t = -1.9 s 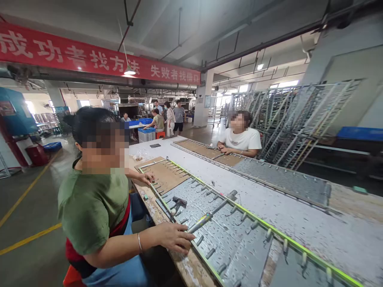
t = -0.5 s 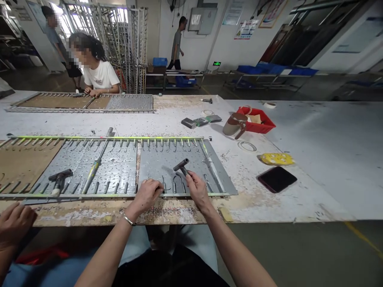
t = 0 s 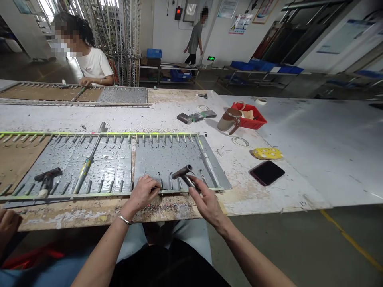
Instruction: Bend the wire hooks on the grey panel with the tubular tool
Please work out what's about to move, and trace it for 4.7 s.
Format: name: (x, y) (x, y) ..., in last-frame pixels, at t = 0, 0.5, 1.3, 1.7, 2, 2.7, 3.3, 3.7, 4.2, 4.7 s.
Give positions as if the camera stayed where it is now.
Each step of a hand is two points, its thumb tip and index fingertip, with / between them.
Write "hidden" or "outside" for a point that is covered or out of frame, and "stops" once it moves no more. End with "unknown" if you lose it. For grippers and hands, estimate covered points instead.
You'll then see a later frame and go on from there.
T-shaped tubular metal hammer tool: (185, 176) (172, 192) (187, 191) (179, 193) (179, 193) (174, 191) (172, 191) (174, 190) (170, 190) (177, 190)
right hand: (189, 188)/(185, 178) (186, 201)/(178, 187) (192, 204)/(186, 189) (191, 203)/(186, 189) (191, 203)/(185, 189) (186, 200)/(179, 186) (184, 200)/(177, 188) (182, 203)/(175, 188) (182, 199)/(175, 185) (184, 201)/(178, 187)

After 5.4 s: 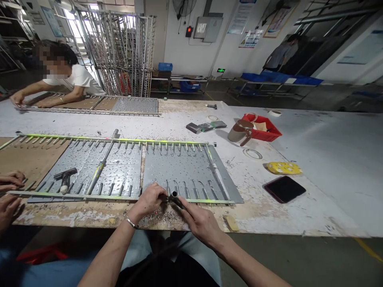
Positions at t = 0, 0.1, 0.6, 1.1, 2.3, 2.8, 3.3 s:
T-shaped tubular metal hammer tool: (176, 199) (181, 197) (176, 199) (183, 197) (189, 190) (194, 181) (197, 175)
right hand: (188, 209)/(181, 194) (189, 209)/(182, 194) (188, 209)/(182, 194) (190, 209)/(185, 194) (194, 202)/(191, 186) unknown

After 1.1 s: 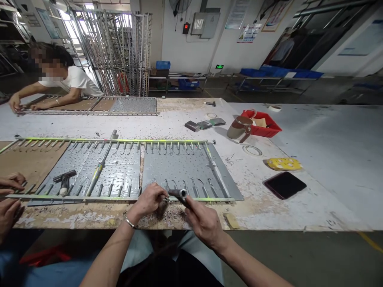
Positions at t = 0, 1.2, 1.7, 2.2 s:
T-shaped tubular metal hammer tool: (181, 197) (188, 190) (193, 181) (197, 174)
right hand: (189, 209)/(183, 194) (193, 202)/(190, 186) unknown

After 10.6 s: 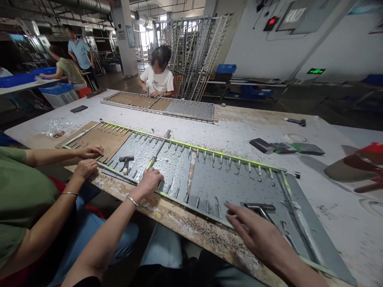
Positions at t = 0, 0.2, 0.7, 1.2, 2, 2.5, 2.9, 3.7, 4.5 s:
T-shaped tubular metal hammer tool: (267, 218) (267, 218) (267, 218) (267, 218) (267, 218) (267, 218) (267, 218) (269, 213) (307, 221)
left hand: (159, 179)/(165, 182) (158, 180)/(164, 183) (154, 182)/(164, 185) (155, 182)/(164, 185) (154, 183)/(164, 186) (155, 183)/(165, 186) (155, 183)/(164, 186) (189, 193)/(187, 196) (227, 207)/(227, 210)
right hand: (231, 215)/(223, 206) (183, 210)/(176, 204) (164, 200)/(158, 198) (166, 198)/(160, 200) (165, 203)/(158, 199) (166, 204)/(161, 201) (165, 204)/(161, 202) (278, 228)/(276, 221) (306, 229)/(301, 233)

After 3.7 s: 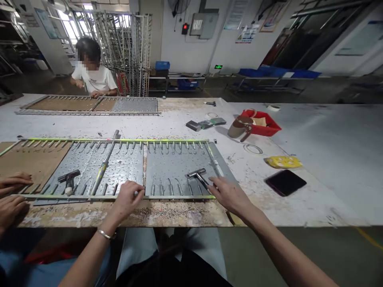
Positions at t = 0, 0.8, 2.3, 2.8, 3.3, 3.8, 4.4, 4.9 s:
T-shaped tubular metal hammer tool: (202, 179) (218, 175) (215, 184) (215, 184) (215, 184) (215, 184) (212, 183) (212, 182)
left hand: (143, 191)/(143, 193) (176, 188)/(177, 191) (174, 186)/(183, 187) (174, 186)/(183, 186) (175, 186)/(183, 186) (174, 186)/(182, 186) (166, 182)/(165, 184) (173, 190)/(173, 192)
right hand: (208, 187)/(207, 183) (218, 182)/(218, 185) (194, 210)/(186, 204) (198, 211)/(188, 204) (197, 212)/(192, 205) (195, 212)/(187, 205) (217, 192)/(220, 192) (217, 187)/(221, 190)

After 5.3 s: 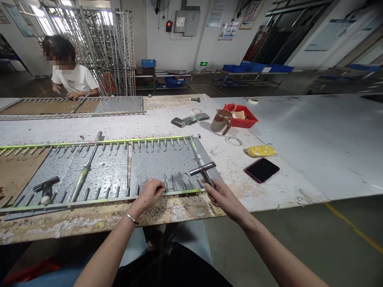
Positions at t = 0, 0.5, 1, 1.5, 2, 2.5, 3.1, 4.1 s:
T-shaped tubular metal hammer tool: (205, 173) (191, 184) (183, 188) (188, 186) (187, 193) (184, 193) (183, 190) (189, 185)
right hand: (205, 182)/(203, 183) (195, 197)/(190, 184) (192, 198)/(185, 185) (193, 201)/(189, 186) (193, 204)/(188, 189) (194, 204)/(187, 191) (193, 203)/(186, 189) (191, 198)/(187, 185)

